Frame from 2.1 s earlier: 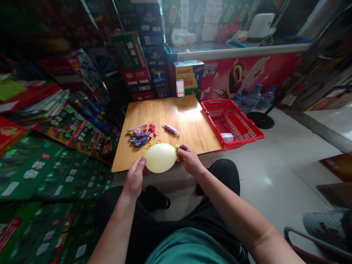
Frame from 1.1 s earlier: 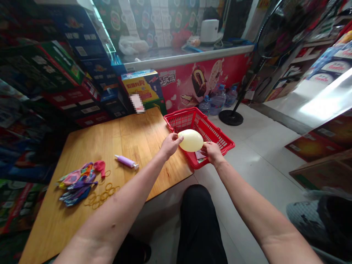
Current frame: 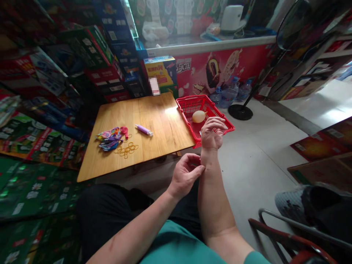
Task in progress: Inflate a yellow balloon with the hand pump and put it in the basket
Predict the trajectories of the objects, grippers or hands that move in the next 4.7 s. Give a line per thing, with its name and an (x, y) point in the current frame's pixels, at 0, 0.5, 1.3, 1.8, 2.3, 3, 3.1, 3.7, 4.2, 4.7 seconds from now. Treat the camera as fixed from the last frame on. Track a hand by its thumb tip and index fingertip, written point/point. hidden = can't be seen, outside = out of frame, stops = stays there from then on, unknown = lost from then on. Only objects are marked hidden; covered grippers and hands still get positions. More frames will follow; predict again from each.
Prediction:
bunch of colorful uninflated balloons: (112, 138) (112, 138) (109, 136) (113, 124) (100, 122) (92, 123) stops
purple patterned balloon: hidden hidden hidden hidden hidden hidden hidden hidden (105, 126) (124, 128)
left hand: (203, 167)/(200, 157) (177, 199)/(176, 182) (115, 139)/(106, 130) (114, 125)/(113, 123) (104, 124)/(103, 124) (103, 130)/(104, 129) (105, 132)/(105, 130) (94, 127)/(95, 128) (101, 122)/(104, 124) (122, 131)/(123, 128)
right hand: (205, 135)/(201, 131) (197, 133)/(195, 131) (137, 123)/(140, 125) (136, 124)/(139, 125) (138, 121)/(140, 123) (138, 122)/(140, 124) (138, 123)/(140, 124) (138, 122)/(140, 124) (128, 125)/(129, 125) (130, 125)/(131, 127)

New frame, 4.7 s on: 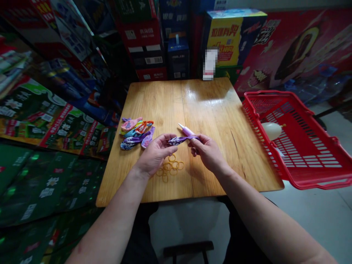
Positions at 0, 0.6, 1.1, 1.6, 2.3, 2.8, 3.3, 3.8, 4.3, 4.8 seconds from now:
purple patterned balloon: (179, 140) (156, 131) (178, 139) (152, 130) (153, 134) (157, 133) (158, 133) stops
purple hand pump: (188, 133) (188, 133) (188, 133) (191, 135) (185, 144) (185, 143) (183, 144) stops
left hand: (177, 147)/(176, 138) (129, 127)/(124, 133) (178, 140)/(177, 148) (157, 129)/(155, 127) (161, 134)/(158, 132) (164, 134)/(161, 131) (165, 135)/(162, 132) stops
right hand: (192, 139)/(190, 140) (228, 122)/(231, 127) (179, 145)/(179, 146) (193, 143)/(194, 137) (195, 150)/(191, 147) (196, 150)/(192, 148) (194, 147)/(188, 149) (190, 148)/(191, 153) (188, 149)/(189, 152) (187, 151)/(188, 150)

